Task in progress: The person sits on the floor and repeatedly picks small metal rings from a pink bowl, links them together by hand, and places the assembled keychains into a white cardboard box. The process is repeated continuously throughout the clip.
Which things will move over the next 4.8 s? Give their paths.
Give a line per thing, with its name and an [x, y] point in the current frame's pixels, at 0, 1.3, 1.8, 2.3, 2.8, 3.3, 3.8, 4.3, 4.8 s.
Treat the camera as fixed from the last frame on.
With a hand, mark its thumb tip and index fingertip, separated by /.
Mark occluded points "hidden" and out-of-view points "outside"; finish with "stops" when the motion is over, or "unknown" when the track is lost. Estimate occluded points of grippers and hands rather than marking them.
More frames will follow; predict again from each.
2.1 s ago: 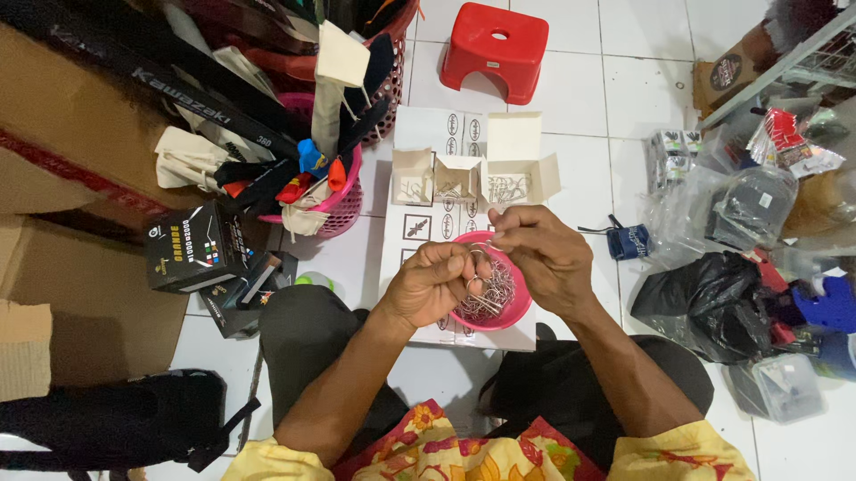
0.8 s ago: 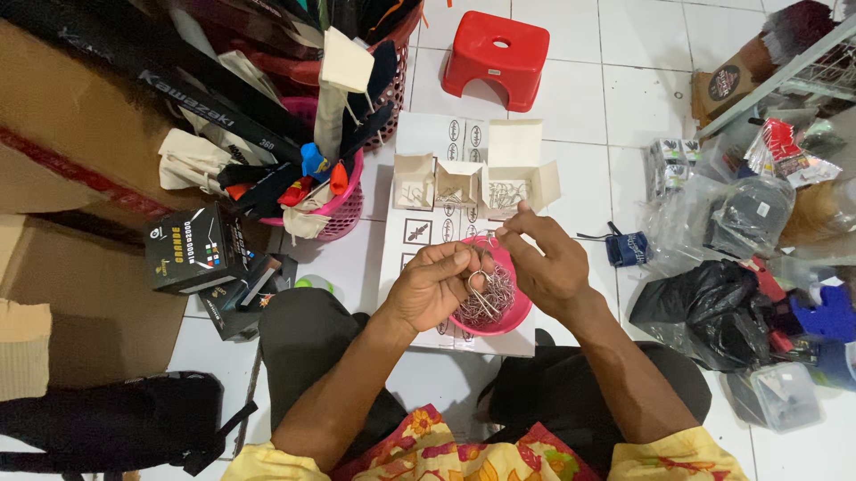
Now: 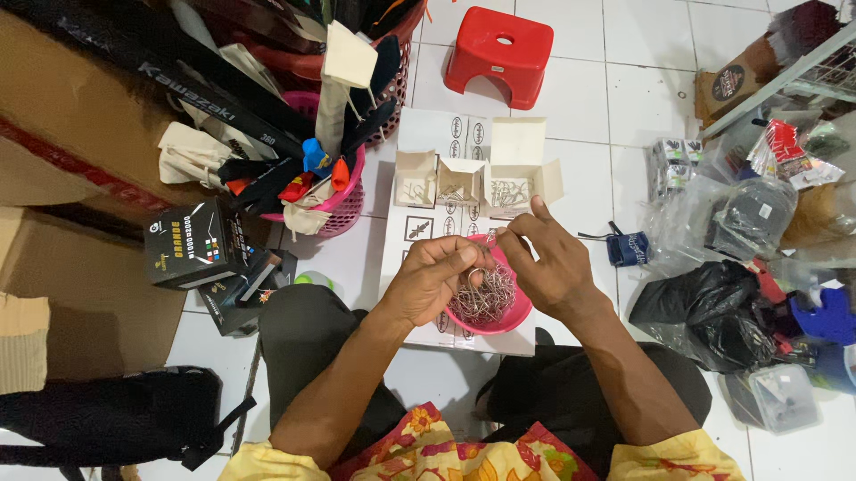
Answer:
silver metal hook: [490, 243] [488, 199] hidden hidden hidden hidden hidden hidden hidden
silver metal hook: [476, 279] [417, 250] [402, 238] [417, 241] [435, 245] [437, 235] [437, 242] [444, 229] [450, 237]
left hand: [475, 252]/[482, 262] [403, 222]/[413, 226] [383, 212]/[395, 216] [402, 214]/[411, 220] [425, 218]/[433, 222] [421, 212]/[433, 215] [419, 211]/[433, 217] [426, 216]/[434, 225] [428, 219]/[438, 227]
right hand: [513, 227]/[496, 231] [492, 207]/[489, 184] [465, 196]/[463, 194] [458, 187]/[454, 184] [457, 211]/[454, 216] [438, 243]/[436, 227] [447, 247]/[448, 229] [453, 244]/[453, 217] [462, 239]/[460, 227]

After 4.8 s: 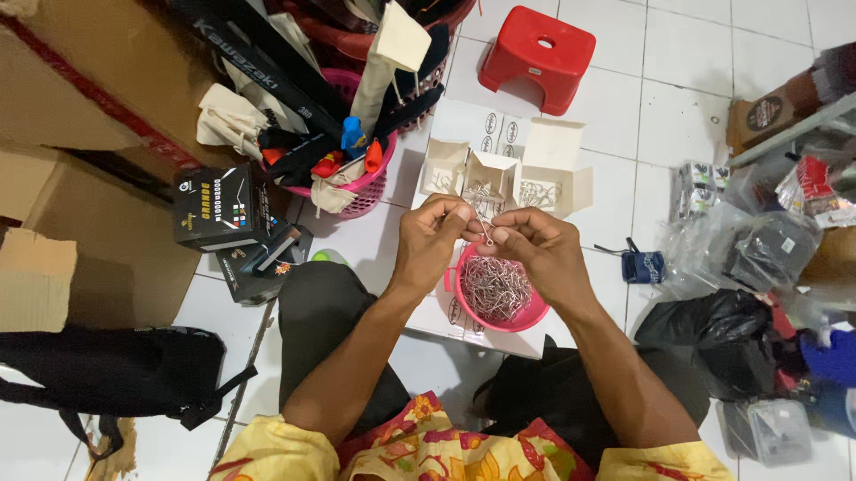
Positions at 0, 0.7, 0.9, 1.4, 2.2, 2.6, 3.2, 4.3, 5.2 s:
silver metal hook: [484, 228] [530, 243] [522, 254] [527, 257] [508, 240] [508, 238] [492, 257] [485, 226] [490, 242]
left hand: [465, 208]/[473, 218] [497, 251]/[502, 257] [493, 269]/[498, 276] [488, 265]/[490, 269] [491, 247]/[494, 258] [494, 242]/[500, 252] [490, 230]/[495, 237] [483, 218]/[491, 222] [484, 226]/[494, 225]
right hand: [495, 232]/[494, 220] [546, 253]/[531, 238] [538, 260]/[523, 247] [536, 255]/[528, 253] [520, 246]/[512, 232] [510, 247]/[507, 249] [506, 274]/[510, 272] [485, 229]/[492, 221] [491, 217]/[496, 220]

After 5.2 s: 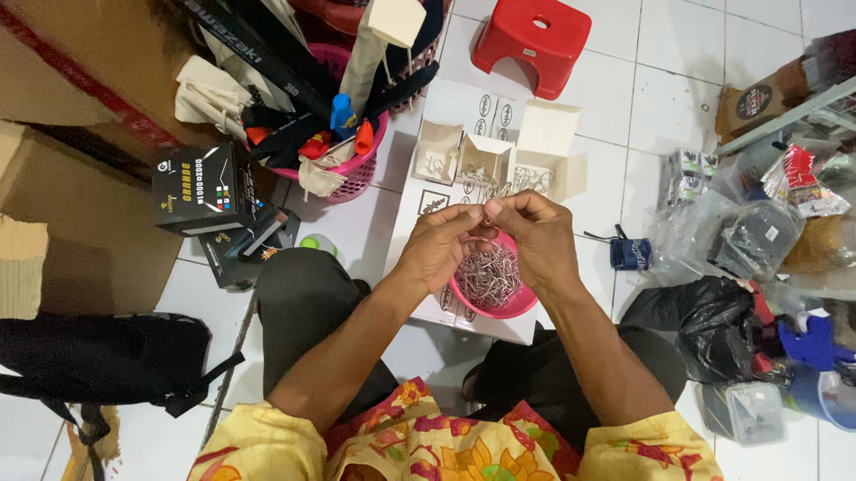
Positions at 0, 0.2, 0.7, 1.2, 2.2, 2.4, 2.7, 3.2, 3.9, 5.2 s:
silver metal hook: [486, 228] [488, 220] [493, 217] [514, 207] [542, 183] hidden hidden hidden hidden hidden
left hand: [479, 213]/[489, 212] [482, 213]/[491, 214] [487, 217]/[501, 219] [491, 226]/[501, 221] [446, 194]/[456, 195] [446, 196]/[457, 196] [446, 192]/[457, 197] [434, 185]/[444, 191] [447, 187]/[456, 194] [505, 231]/[512, 234]
right hand: [487, 203]/[492, 207] [486, 207]/[494, 211] [496, 214]/[502, 223] [504, 225]/[512, 227] [552, 182]/[551, 183] [545, 190]/[544, 187] [505, 224]/[500, 220] [481, 266]/[478, 265] [496, 269]/[491, 262] [509, 263]/[512, 232]

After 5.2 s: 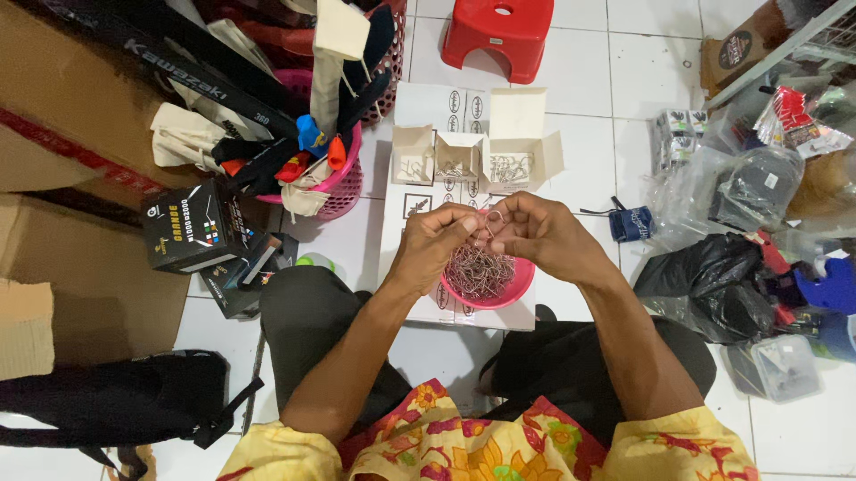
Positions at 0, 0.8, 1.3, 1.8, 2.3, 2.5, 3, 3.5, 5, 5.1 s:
silver metal hook: [494, 220] [485, 218] [511, 198] [529, 183] [508, 203] hidden hidden hidden [388, 193] [385, 193]
silver metal hook: [477, 230] [473, 219] [480, 222] [489, 227] hidden hidden hidden hidden [384, 209] [385, 207]
left hand: [477, 222]/[485, 223] [464, 212]/[473, 213] [469, 221]/[478, 225] [484, 234]/[490, 240] [478, 259]/[481, 265] [463, 249]/[476, 253] [321, 182]/[336, 184] [291, 174]/[309, 170] [391, 212]/[400, 214] [391, 211]/[402, 212]
right hand: [488, 252]/[487, 220] [484, 238]/[490, 205] [510, 212]/[506, 176] [517, 198]/[530, 166] [508, 205]/[515, 168] [512, 195]/[512, 165] [409, 237]/[409, 237] [407, 259]/[413, 255] [410, 188]/[415, 202] [405, 190]/[414, 202]

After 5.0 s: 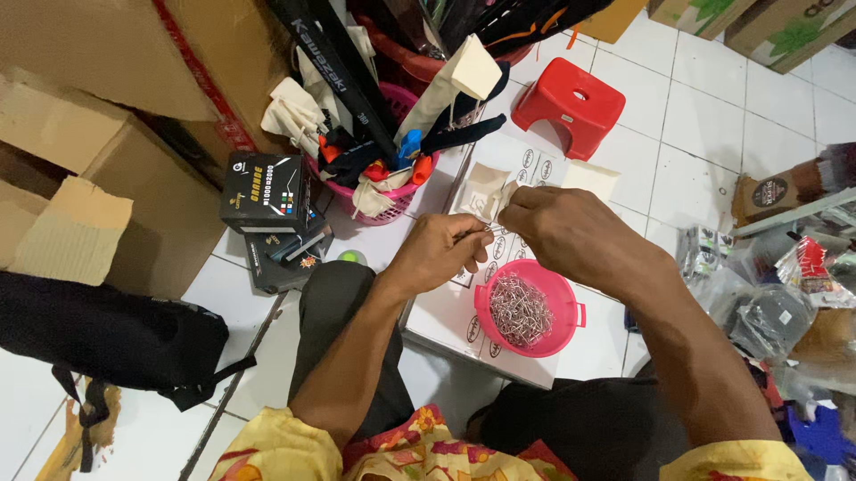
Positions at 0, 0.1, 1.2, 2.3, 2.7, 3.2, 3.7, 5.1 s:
silver metal hook: [496, 220] [495, 219] [542, 219] [543, 229] [551, 228] [554, 237] [552, 239] [537, 232]
silver metal hook: [479, 232] [479, 231] [505, 222] [532, 234] [528, 230] [537, 255] [528, 243] [527, 242]
left hand: [486, 237]/[491, 242] [485, 236]/[492, 240] [499, 227]/[507, 227] [534, 245]/[540, 236] [519, 236]/[524, 223] [538, 265]/[542, 260] [527, 236]/[539, 245] [530, 248]/[535, 246]
right hand: [520, 222]/[517, 235] [516, 222]/[517, 235] [576, 219]/[578, 209] [545, 224]/[545, 225] [558, 226]/[557, 228] [565, 234]/[562, 233] [565, 231]/[567, 231] [550, 230]/[545, 227]

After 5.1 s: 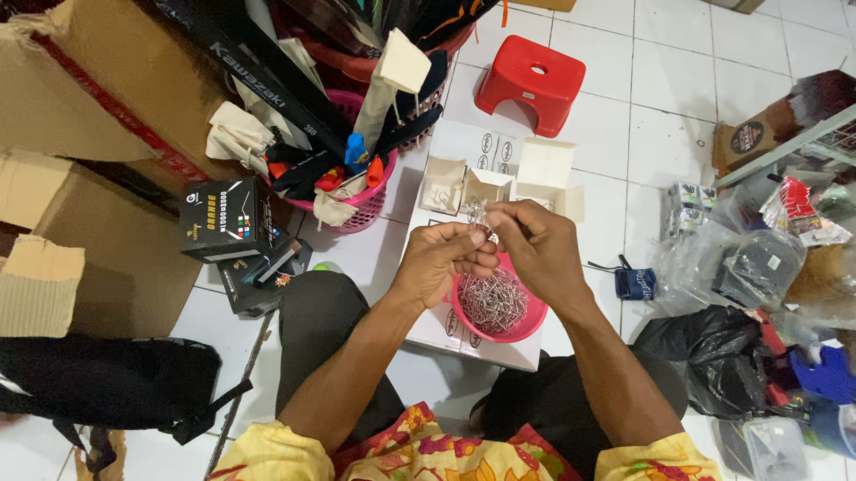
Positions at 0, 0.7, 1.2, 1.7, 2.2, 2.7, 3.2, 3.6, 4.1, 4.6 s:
silver metal hook: [483, 219] [479, 227] [476, 220] [474, 219] [474, 222] [475, 223] [534, 173] [546, 210] hidden hidden
silver metal hook: [479, 230] [462, 222] [465, 210] [465, 210] [462, 210] [461, 208] [463, 210] [453, 203] [476, 220] [484, 230]
left hand: [481, 236]/[488, 233] [468, 219]/[475, 215] [468, 216]/[476, 212] [469, 217]/[478, 210] [469, 216]/[477, 208] [468, 218]/[477, 207] [459, 218]/[468, 211] [455, 217]/[466, 215] [482, 234]/[490, 232] [490, 238]/[498, 234]
right hand: [491, 216]/[486, 214] [488, 229]/[488, 230] [489, 228]/[490, 228] [471, 232]/[474, 233] [484, 230]/[487, 230] [481, 229]/[487, 231] [551, 199]/[555, 184] [559, 218]/[554, 217] [484, 224]/[482, 226] [487, 226]/[491, 230]

